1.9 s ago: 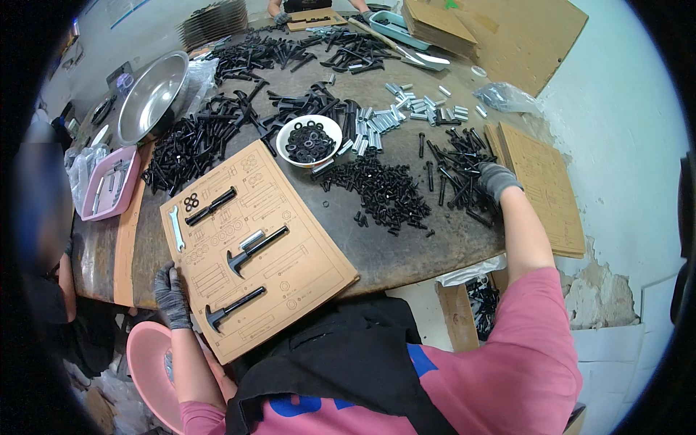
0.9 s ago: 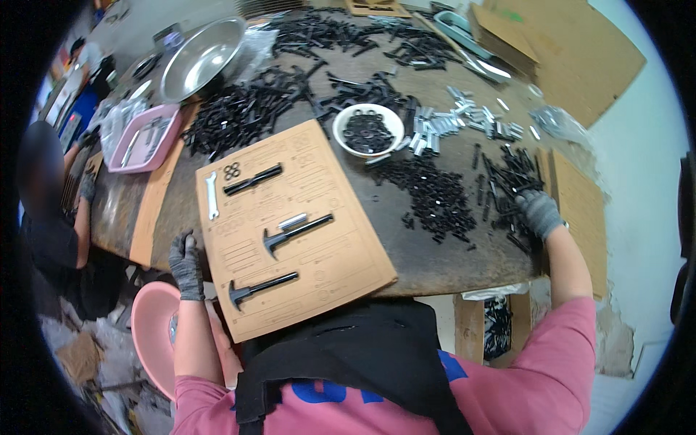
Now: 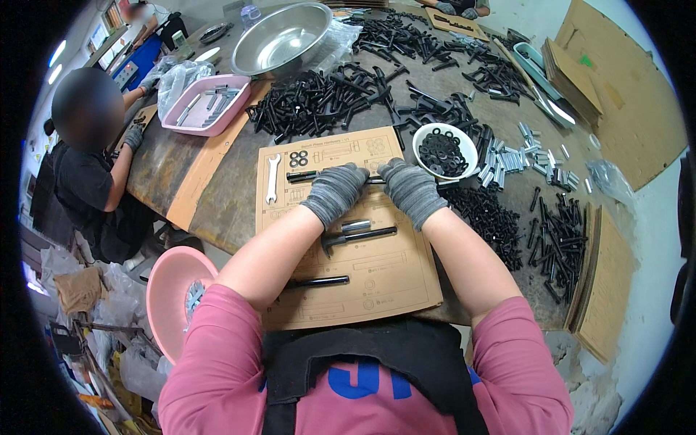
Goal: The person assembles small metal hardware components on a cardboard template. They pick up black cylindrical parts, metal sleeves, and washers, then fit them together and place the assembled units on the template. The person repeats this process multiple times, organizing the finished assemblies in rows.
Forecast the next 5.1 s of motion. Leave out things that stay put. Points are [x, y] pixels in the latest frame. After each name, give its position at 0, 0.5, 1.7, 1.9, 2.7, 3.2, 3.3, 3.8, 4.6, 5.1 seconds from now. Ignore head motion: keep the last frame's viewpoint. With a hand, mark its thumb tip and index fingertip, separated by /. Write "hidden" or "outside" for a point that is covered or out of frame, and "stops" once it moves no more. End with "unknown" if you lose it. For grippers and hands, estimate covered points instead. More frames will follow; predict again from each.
thin black bolt: [442, 213] [384, 199] stops
black hex bolt: hidden hidden hidden [545, 182] [315, 313] [321, 310] stops
bunch of small black screws: hidden hidden hidden hidden hidden hidden hidden hidden [464, 237] [461, 221]
left hand: [360, 189]/[360, 181] [364, 194]/[365, 179] [355, 189]/[356, 171] [359, 189]/[363, 178] [288, 252]/[285, 235] [298, 318]/[296, 306] [299, 317]/[297, 305] [334, 293]/[333, 273] [452, 253]/[456, 242] [450, 239]/[453, 231]
right hand: [389, 181]/[386, 174] [403, 207]/[404, 188] [534, 195]/[536, 195] [537, 190]/[539, 182] [332, 315]/[329, 306] [358, 310]/[354, 304] [358, 309]/[354, 304] [481, 276]/[485, 264] [481, 275]/[486, 261] [487, 260]/[488, 250]

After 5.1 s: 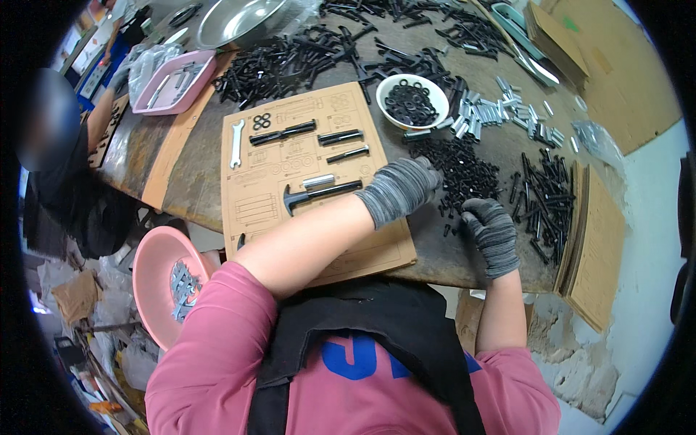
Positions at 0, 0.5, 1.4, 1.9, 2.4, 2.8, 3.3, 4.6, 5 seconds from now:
bunch of small black screws: [435, 174] [292, 147] [295, 152] [298, 154] [301, 151] [299, 149] stops
bunch of small black screws: hidden hidden hidden hidden hidden hidden hidden [447, 174] [337, 143]
left hand: [424, 193]/[426, 185] [286, 152]/[289, 147] [292, 160]/[288, 152] [296, 162]/[292, 151] [298, 160]/[297, 149] [299, 156]/[298, 147] [302, 153]/[299, 138] [432, 191]/[439, 180] [337, 158]/[338, 146]
right hand: [466, 215]/[466, 205] [350, 151]/[349, 145] [312, 147]/[310, 141] [321, 140]/[319, 138] [317, 137]/[318, 135] [315, 138]/[313, 131] [400, 149]/[397, 138] [464, 187]/[464, 183] [456, 172]/[454, 166]

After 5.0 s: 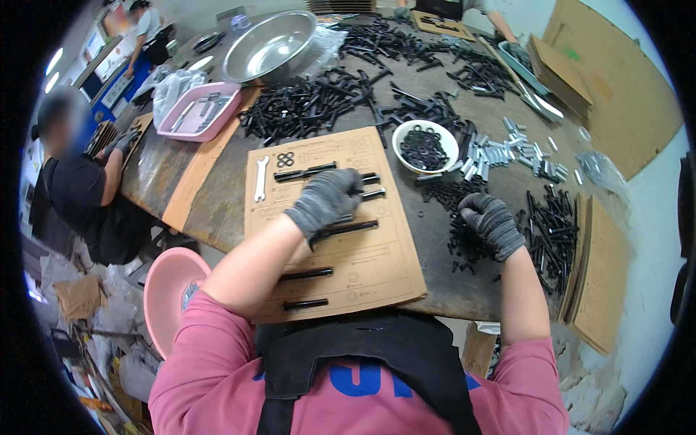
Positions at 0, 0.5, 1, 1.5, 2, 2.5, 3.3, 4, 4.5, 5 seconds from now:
printed cardboard template: [329, 224] [329, 224] [329, 224] [329, 224] [329, 224] [329, 224] [329, 224] [321, 223] [324, 220] [311, 229]
bunch of small black screws: [357, 185] [283, 197] [291, 198] [289, 203] [294, 200] [294, 195] stops
left hand: [357, 198]/[358, 187] [281, 200]/[283, 191] [287, 194]/[288, 184] [265, 210]/[265, 192] [287, 206]/[288, 196] [291, 201]/[290, 192] [274, 185]/[261, 184] [263, 304]/[258, 295] [257, 293]/[260, 292] [231, 291]/[237, 290]
right hand: [464, 212]/[463, 207] [336, 197]/[336, 195] [301, 197]/[301, 196] [303, 185]/[298, 182] [304, 193]/[306, 190] [305, 184]/[303, 183] [408, 224]/[406, 210] [404, 245]/[399, 229] [403, 244]/[398, 225] [390, 241]/[388, 218]

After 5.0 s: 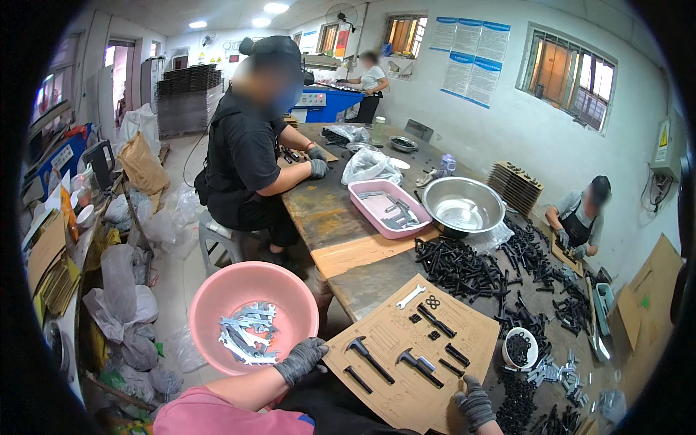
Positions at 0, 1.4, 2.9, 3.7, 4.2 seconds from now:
printed cardboard template: [415, 355] [327, 267] [318, 244] stops
left hand: [328, 347]/[330, 350] [272, 281]/[288, 279] [461, 295]/[466, 287] [480, 266]/[481, 265] [469, 277]/[473, 271]
right hand: [459, 394]/[467, 380] [380, 326]/[378, 314] [427, 351]/[423, 345] stops

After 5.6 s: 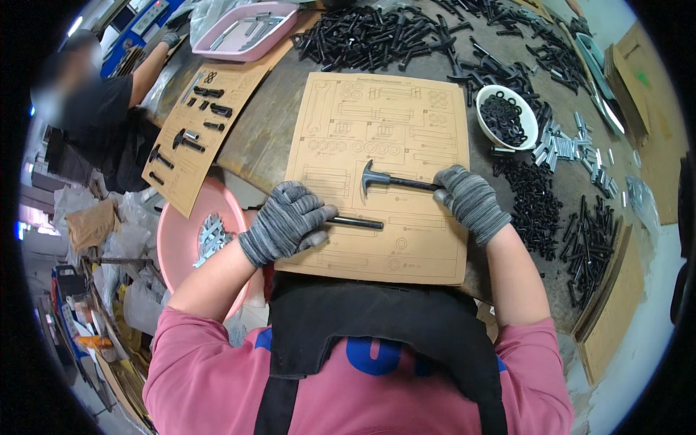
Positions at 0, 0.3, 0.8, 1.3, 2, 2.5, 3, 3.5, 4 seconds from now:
black T-handle pin: [339, 220] [339, 222] [334, 231] stops
silver metal sleeve: hidden hidden hidden hidden [544, 140] [454, 160] [401, 176] stops
left hand: [322, 231]/[329, 208] [309, 230]/[315, 214] [303, 233]/[308, 224] [301, 228]/[305, 203] [316, 144]/[317, 135] [317, 143]/[317, 134] [318, 142]/[318, 133] [306, 142]/[308, 134] [300, 138]/[301, 130]
right hand: [437, 192]/[439, 183] [439, 194]/[441, 184] [439, 194]/[441, 185] [460, 188]/[461, 173] [526, 156]/[531, 142] [470, 158]/[474, 144] [419, 180]/[422, 169] [550, 214]/[553, 208] [570, 224]/[578, 232]

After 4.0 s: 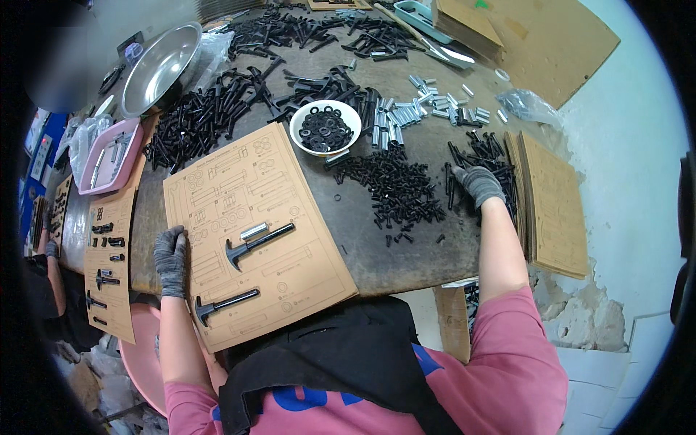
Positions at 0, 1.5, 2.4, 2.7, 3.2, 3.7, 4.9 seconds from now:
long black bolt: hidden [458, 157] [243, 169] [249, 183] [266, 180] stops
long black bolt: hidden [454, 161] [291, 153] [266, 185] [270, 183] stops
thin black bolt: hidden hidden [296, 157] [273, 169] [275, 207] stops
left hand: [180, 238]/[178, 231] [179, 240]/[178, 232] [247, 184]/[246, 179] [243, 186]/[243, 179] [260, 193]/[262, 174] [265, 192]/[265, 179] [244, 195]/[254, 185]
right hand: [451, 174]/[466, 175] [451, 168]/[464, 155] [275, 168]/[278, 164] [264, 175]/[271, 167] [280, 204]/[282, 193] [319, 191]/[319, 178] [339, 205]/[339, 197]

